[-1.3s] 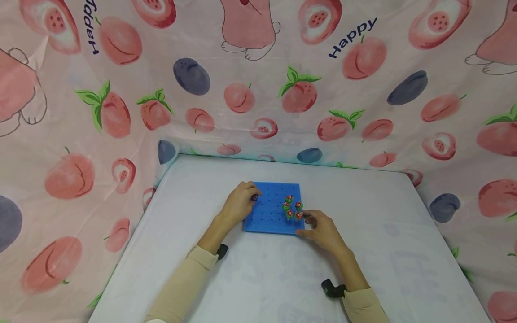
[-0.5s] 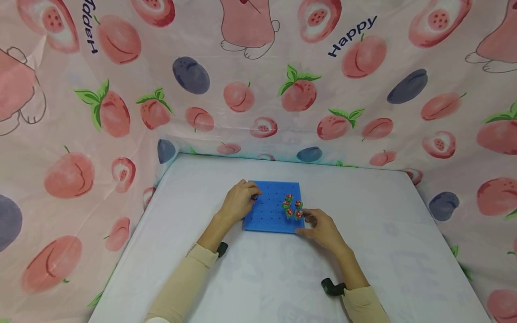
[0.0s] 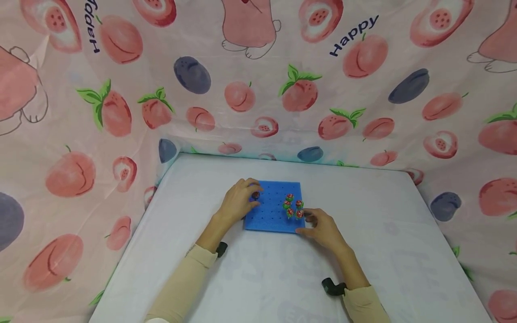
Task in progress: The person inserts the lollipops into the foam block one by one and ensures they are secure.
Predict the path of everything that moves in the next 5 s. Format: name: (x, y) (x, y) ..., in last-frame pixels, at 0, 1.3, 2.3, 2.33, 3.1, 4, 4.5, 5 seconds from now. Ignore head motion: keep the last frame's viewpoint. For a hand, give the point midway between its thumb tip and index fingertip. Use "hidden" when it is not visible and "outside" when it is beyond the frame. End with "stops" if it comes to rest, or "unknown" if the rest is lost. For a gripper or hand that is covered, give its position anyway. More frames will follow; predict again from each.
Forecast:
purple-wrapped lollipop: hidden (239, 208) (239, 205) (239, 205) (239, 205) (235, 205) (234, 198) (237, 192)
left hand: (262, 198) (244, 207) (241, 207) (241, 207) (241, 206) (237, 207) (240, 197) (243, 194)

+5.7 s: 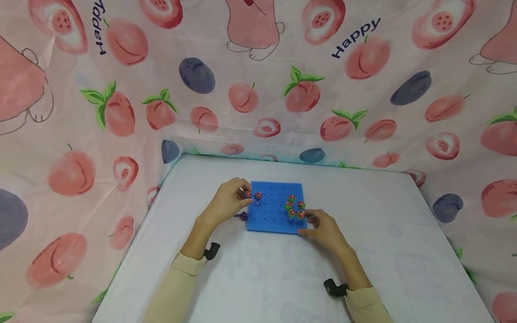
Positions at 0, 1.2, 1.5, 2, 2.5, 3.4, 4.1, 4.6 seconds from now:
purple-wrapped lollipop: (248, 194) (262, 195) (265, 196) stops
left hand: (253, 197) (267, 197) (270, 198) stops

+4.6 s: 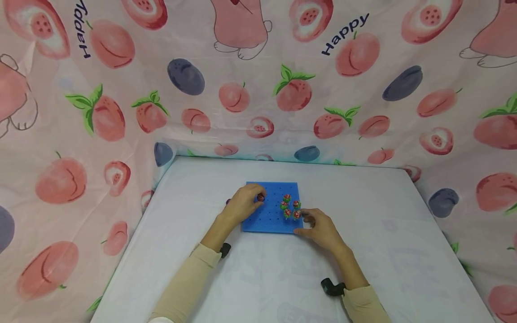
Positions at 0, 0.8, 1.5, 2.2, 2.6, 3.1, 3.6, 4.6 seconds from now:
left hand: (266, 200) (267, 200) (260, 197) (250, 198) (244, 206) (243, 216) stops

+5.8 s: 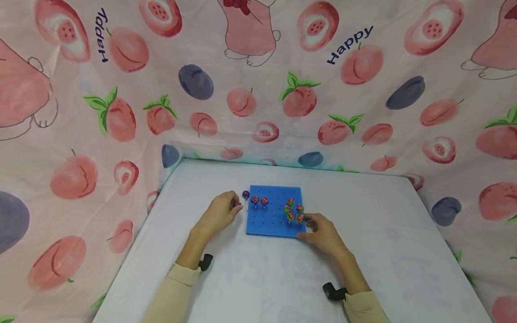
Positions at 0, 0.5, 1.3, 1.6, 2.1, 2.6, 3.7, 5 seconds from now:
purple-wrapped lollipop: (238, 205) (240, 200) (247, 201) (248, 203) (249, 202) (249, 203) (251, 207) (255, 210)
left hand: (242, 205) (247, 202) (253, 206) (256, 207) (257, 206) (258, 206) (259, 211) (248, 204)

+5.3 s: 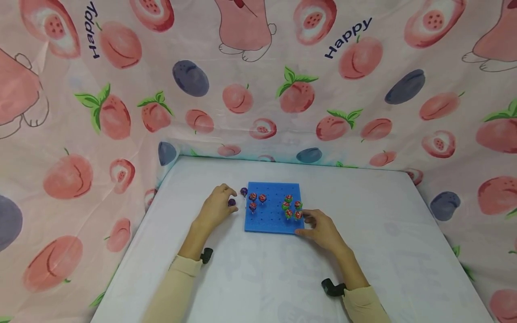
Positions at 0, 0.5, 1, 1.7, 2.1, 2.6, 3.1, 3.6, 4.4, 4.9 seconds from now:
purple-wrapped lollipop: (232, 202) (232, 202) (232, 203) (229, 205) (228, 203) (231, 200) (234, 202) (238, 205) (245, 208) (249, 209)
left hand: (238, 202) (236, 203) (235, 204) (233, 207) (233, 204) (237, 201) (239, 203) (242, 207) (251, 210) (254, 211)

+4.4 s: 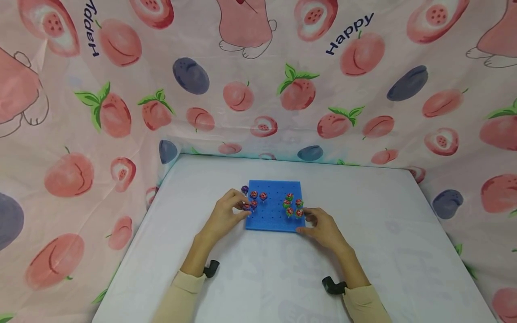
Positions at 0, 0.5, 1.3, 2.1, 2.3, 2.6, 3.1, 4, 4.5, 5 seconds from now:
left hand: (252, 209) (255, 209) (256, 210) (258, 214) (258, 214) (258, 213) (260, 208) (248, 191) stops

